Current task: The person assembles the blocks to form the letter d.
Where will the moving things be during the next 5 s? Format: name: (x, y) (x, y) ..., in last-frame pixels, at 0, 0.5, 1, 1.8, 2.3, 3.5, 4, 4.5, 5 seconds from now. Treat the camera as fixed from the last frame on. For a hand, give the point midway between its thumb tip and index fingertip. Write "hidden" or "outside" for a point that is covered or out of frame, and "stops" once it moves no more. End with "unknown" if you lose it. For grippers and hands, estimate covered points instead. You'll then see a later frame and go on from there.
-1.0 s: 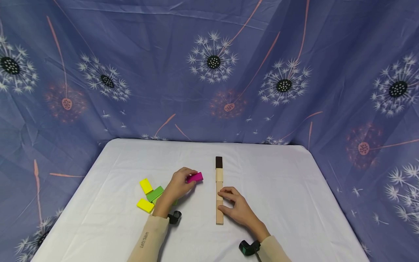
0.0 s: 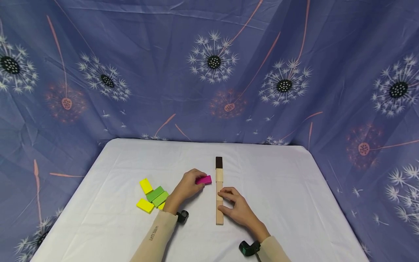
left hand: (205, 181) (208, 183) (210, 182) (210, 183) (211, 183) (210, 184) (205, 188) stops

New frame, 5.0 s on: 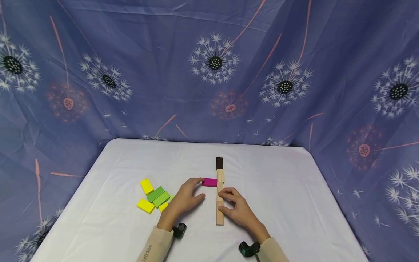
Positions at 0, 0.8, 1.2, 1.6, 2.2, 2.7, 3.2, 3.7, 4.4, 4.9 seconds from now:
yellow rectangular block: (147, 186) (147, 186) (147, 186) (137, 192) (135, 193) (134, 193) (138, 193) (138, 193) (148, 187) (171, 188)
left hand: (204, 189) (169, 190) (151, 191) (140, 195) (135, 193) (133, 196) (134, 194) (136, 197) (146, 190) (171, 191)

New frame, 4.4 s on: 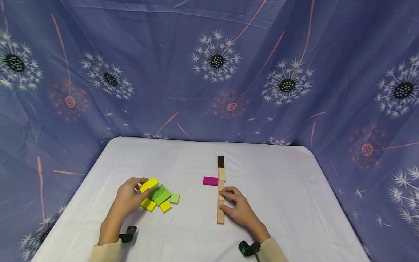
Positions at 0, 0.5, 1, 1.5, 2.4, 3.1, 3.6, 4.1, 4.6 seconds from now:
yellow rectangular block: (149, 185) (173, 186) (187, 187) (192, 187) (195, 183) stops
green rectangular block: (157, 192) (157, 192) (157, 192) (157, 192) (157, 192) (157, 192) (157, 192) (151, 192) (145, 193)
lime green rectangular block: (162, 197) (162, 197) (162, 197) (162, 197) (162, 197) (162, 197) (159, 196) (156, 194) (153, 196)
small yellow square block: (165, 206) (165, 206) hidden hidden hidden hidden hidden (156, 212) (156, 212)
left hand: (147, 188) (172, 189) (188, 190) (192, 189) (194, 185) (193, 186) (180, 193) (160, 196) (143, 192)

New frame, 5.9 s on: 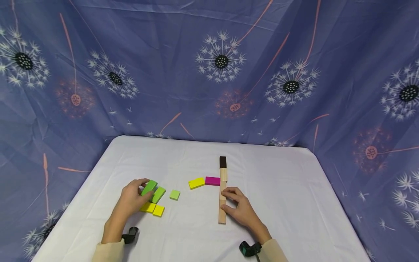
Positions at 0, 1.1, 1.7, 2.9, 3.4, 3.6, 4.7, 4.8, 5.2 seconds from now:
green rectangular block: (149, 188) (181, 193) (180, 189) (183, 192) stops
left hand: (149, 189) (182, 194) stops

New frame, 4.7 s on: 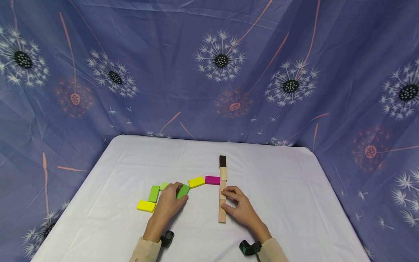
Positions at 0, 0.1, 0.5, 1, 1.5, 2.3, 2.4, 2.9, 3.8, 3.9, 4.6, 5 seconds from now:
yellow rectangular block: (146, 206) (146, 206) (146, 206) (146, 206) (146, 206) (145, 207) (143, 207) (144, 202) (169, 203) (176, 206) (183, 215) (183, 215)
left hand: (184, 193) (184, 193) (181, 191) (169, 192) (157, 201) (145, 209) (144, 211) (145, 206) (171, 207) (178, 210) (185, 220) (179, 216)

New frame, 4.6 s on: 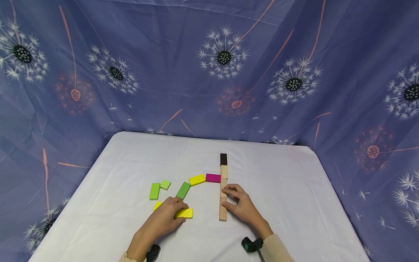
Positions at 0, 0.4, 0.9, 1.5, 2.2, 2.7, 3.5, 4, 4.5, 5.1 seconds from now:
left hand: (186, 217) (179, 214) (178, 211) (181, 213) (183, 213) (182, 213) (183, 212) (182, 212) (173, 203) (156, 188)

